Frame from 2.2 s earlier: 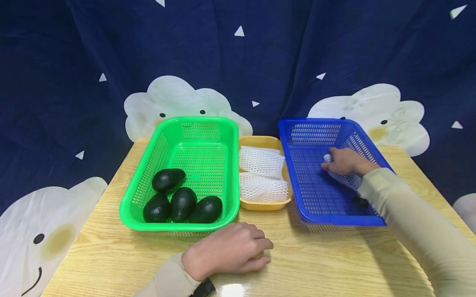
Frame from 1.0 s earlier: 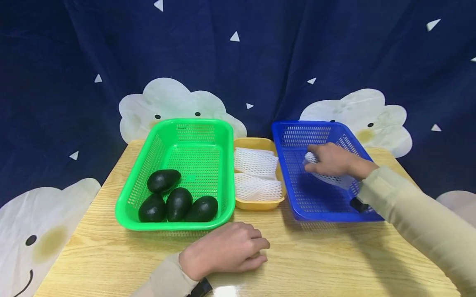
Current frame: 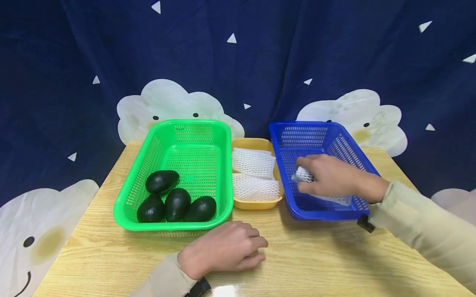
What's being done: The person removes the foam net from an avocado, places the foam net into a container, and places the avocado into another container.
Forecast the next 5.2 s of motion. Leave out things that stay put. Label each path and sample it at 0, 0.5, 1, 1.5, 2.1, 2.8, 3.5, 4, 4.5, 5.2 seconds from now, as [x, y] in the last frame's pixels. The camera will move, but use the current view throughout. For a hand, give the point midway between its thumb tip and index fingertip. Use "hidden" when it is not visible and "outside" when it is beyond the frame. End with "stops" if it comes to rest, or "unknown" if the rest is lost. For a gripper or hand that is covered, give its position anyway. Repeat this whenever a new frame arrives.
dark green avocado: [310, 179] [307, 194] [302, 209] [299, 227] [291, 253] [280, 250] [275, 247] [274, 246] [276, 246] [278, 245]
white foam net: [313, 182] [307, 195] [301, 210] [297, 227] [289, 254] [279, 251] [274, 247] [274, 247] [277, 247] [280, 246]
right hand: [299, 180] [293, 196] [288, 211] [284, 229] [278, 255] [269, 256] [261, 250] [258, 253] [270, 251] [282, 253]

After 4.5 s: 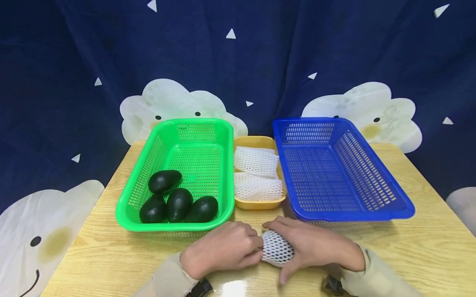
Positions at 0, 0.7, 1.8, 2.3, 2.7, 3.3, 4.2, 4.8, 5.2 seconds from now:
dark green avocado: [278, 247] [281, 247] [278, 249] [276, 249] [273, 249] [269, 250] [265, 250] [262, 252] [259, 251]
left hand: [260, 250] [265, 249] [271, 248] [274, 249] [276, 251] [277, 250] [274, 251] [274, 254] [270, 254]
right hand: [272, 252] [285, 255] [283, 258] [283, 258] [283, 256] [282, 254] [280, 253] [280, 255] [282, 252]

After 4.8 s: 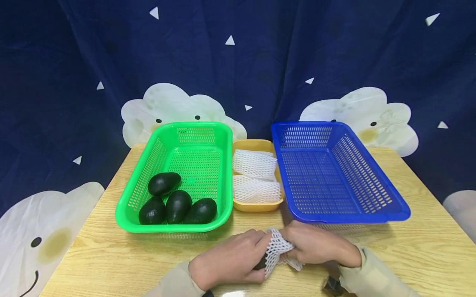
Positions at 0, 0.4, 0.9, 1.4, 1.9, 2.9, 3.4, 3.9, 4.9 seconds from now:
dark green avocado: [260, 253] [257, 252] [253, 251] [250, 248] [248, 244] [246, 233] [236, 221] [224, 208] [202, 186]
left hand: [272, 255] [267, 256] [265, 256] [264, 252] [264, 247] [260, 235] [252, 224] [240, 208] [217, 186]

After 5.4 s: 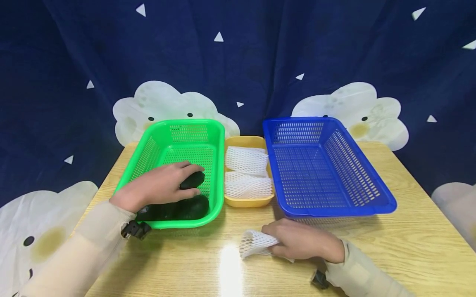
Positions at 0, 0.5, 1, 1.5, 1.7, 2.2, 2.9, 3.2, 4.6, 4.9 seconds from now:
dark green avocado: [188, 179] [192, 173] [191, 170] [188, 175] [187, 176] [185, 178] [186, 178] [185, 178] stops
left hand: [203, 181] [207, 175] [206, 174] [200, 180] [200, 181] [197, 181] [198, 180] [198, 176] [192, 175] [200, 177]

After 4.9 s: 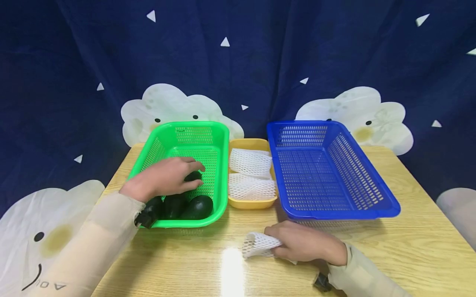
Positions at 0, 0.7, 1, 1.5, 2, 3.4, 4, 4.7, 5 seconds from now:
white foam net: [265, 244] [264, 244] [265, 244] [265, 245] [265, 244] [269, 246] [269, 242] [283, 231] [287, 218]
left hand: [205, 177] [224, 192] [230, 199] [236, 211] [249, 227] [263, 239] [260, 235] stops
right hand: [274, 248] [273, 248] [273, 248] [273, 249] [274, 249] [276, 249] [277, 247] [290, 234] [293, 220]

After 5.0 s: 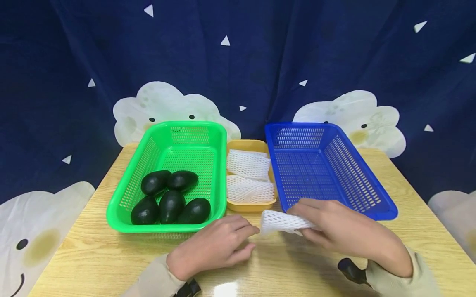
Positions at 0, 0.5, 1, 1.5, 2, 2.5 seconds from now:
white foam net: [289, 222] [276, 195] [257, 175] [249, 163] [245, 167] [244, 172]
right hand: [295, 224] [284, 197] [264, 177] [255, 168] [250, 169] [248, 174]

